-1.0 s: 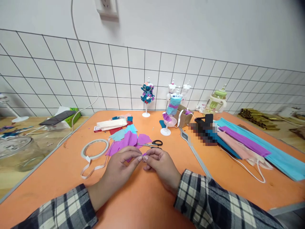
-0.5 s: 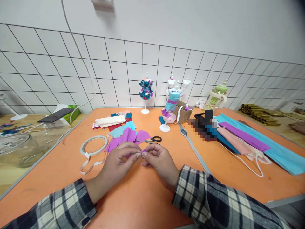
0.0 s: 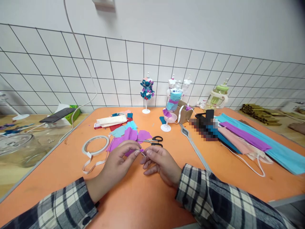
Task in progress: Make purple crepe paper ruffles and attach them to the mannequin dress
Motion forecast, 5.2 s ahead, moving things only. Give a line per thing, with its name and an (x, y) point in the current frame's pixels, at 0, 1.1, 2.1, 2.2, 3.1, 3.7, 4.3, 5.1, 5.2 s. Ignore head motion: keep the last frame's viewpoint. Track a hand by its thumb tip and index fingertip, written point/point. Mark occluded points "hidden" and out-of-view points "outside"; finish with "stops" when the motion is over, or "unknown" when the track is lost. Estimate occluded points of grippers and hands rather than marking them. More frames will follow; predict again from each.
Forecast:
small purple crepe paper ruffle: (143, 153) (141, 181) (139, 167) (138, 167) (138, 150) (142, 160) stops
left hand: (138, 151)/(141, 153) (143, 181)/(139, 187) (140, 165)/(141, 170) (141, 165)/(140, 171) (138, 150)/(139, 152) (143, 158)/(140, 166) (140, 157)/(145, 158) (143, 160)/(141, 172) (143, 159)/(141, 172)
right hand: (148, 150)/(144, 154) (145, 176)/(139, 180) (145, 163)/(144, 162) (144, 163)/(143, 158) (149, 153)/(146, 146) (142, 159)/(142, 156) (146, 160)/(148, 161) (143, 168)/(141, 150) (144, 168)/(141, 156)

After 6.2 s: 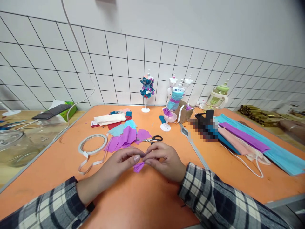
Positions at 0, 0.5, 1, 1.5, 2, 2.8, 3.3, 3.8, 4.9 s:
small purple crepe paper ruffle: (139, 166) (141, 164) (136, 153) (132, 150) (134, 148) (137, 145) (151, 149) (150, 152) (153, 147)
black-handled scissors: (152, 141) (149, 140) (159, 151) (148, 156) (149, 157) (160, 147) (159, 143) stops
left hand: (142, 158)/(146, 160) (143, 162)/(143, 164) (139, 152)/(138, 154) (133, 146)/(134, 147) (137, 149)/(136, 150) (136, 146)/(137, 142) (154, 150)/(153, 145) (148, 150)/(149, 148) (144, 155)/(150, 143)
right hand: (145, 161)/(143, 162) (152, 148)/(147, 141) (168, 154)/(164, 150) (146, 175)/(148, 156) (146, 172)/(148, 159) (161, 158)/(159, 144) (147, 145)/(150, 149) (150, 150)/(152, 152) (152, 146)/(152, 147)

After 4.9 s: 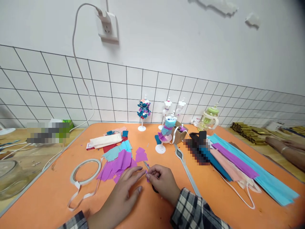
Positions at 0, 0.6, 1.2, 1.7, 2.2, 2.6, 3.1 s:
small purple crepe paper ruffle: (148, 176) (144, 178) (143, 184) (146, 178) (171, 153) (184, 151) (162, 147)
left hand: (139, 186)/(145, 171) (141, 180)/(143, 183) (142, 182)/(143, 185) (145, 182)/(143, 178) unknown
right hand: (147, 175)/(147, 176) (145, 179)/(145, 178) (146, 188)/(146, 186) (148, 173)/(150, 174) (172, 150)/(172, 150) (186, 146)/(182, 146) (162, 145)/(159, 143)

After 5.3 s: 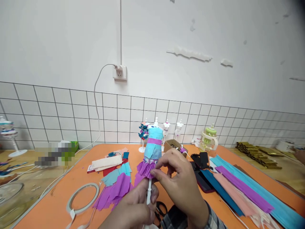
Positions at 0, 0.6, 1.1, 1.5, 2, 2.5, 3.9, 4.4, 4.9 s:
small purple crepe paper ruffle: (150, 170) (145, 162) hidden hidden hidden hidden hidden hidden hidden
mini mannequin in light blue and purple dress: (152, 153) (145, 146) (110, 140) (141, 142) (162, 149) stops
white double-sided tape roll: (83, 198) (83, 198) (83, 198) (83, 198) (83, 198) hidden (87, 205) (89, 201) (92, 197)
left hand: (155, 220)/(154, 198) (148, 196)/(150, 185) (131, 158)/(136, 164) (142, 172)/(143, 163) (113, 201)/(112, 206) (108, 201)/(111, 188) (102, 201)/(89, 208) unknown
right hand: (154, 169)/(156, 171) (151, 175)/(146, 172) (147, 173)/(143, 181) (144, 170)/(143, 175) (160, 165)/(160, 168) (162, 168)/(162, 165) (158, 207)/(156, 205) (163, 202)/(163, 201) (161, 201)/(160, 196)

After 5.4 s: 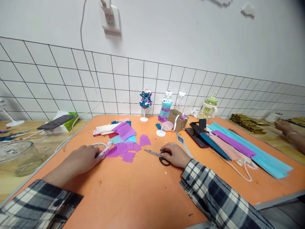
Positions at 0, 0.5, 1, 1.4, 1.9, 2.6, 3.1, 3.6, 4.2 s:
white double-sided tape roll: (97, 150) (91, 136) (131, 150) (117, 164) (121, 153) (123, 164) (128, 168) (127, 164) (125, 160)
left hand: (105, 154)/(98, 158) (97, 135)/(95, 140) (134, 162)/(138, 153) (130, 167)/(135, 166) (134, 159)/(133, 165) (136, 173)/(132, 181) (139, 180)/(145, 175) unknown
right hand: (162, 154)/(161, 152) (162, 153)/(161, 151) (151, 154)/(151, 143) (139, 166)/(143, 156) (143, 167)/(139, 164) (139, 172)/(137, 170) (138, 174)/(132, 175) (146, 162)/(144, 165) (143, 163)/(149, 175)

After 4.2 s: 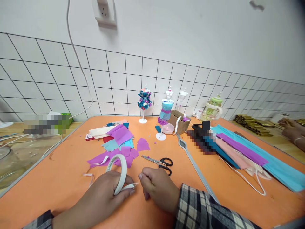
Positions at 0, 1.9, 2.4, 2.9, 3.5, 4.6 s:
white double-sided tape roll: (117, 174) hidden hidden hidden (74, 166) (74, 166)
right hand: (140, 175)/(146, 191) (165, 158)/(164, 161) (168, 157)/(164, 158) (166, 159)/(163, 160) (167, 160)/(161, 160) (170, 163)/(165, 163)

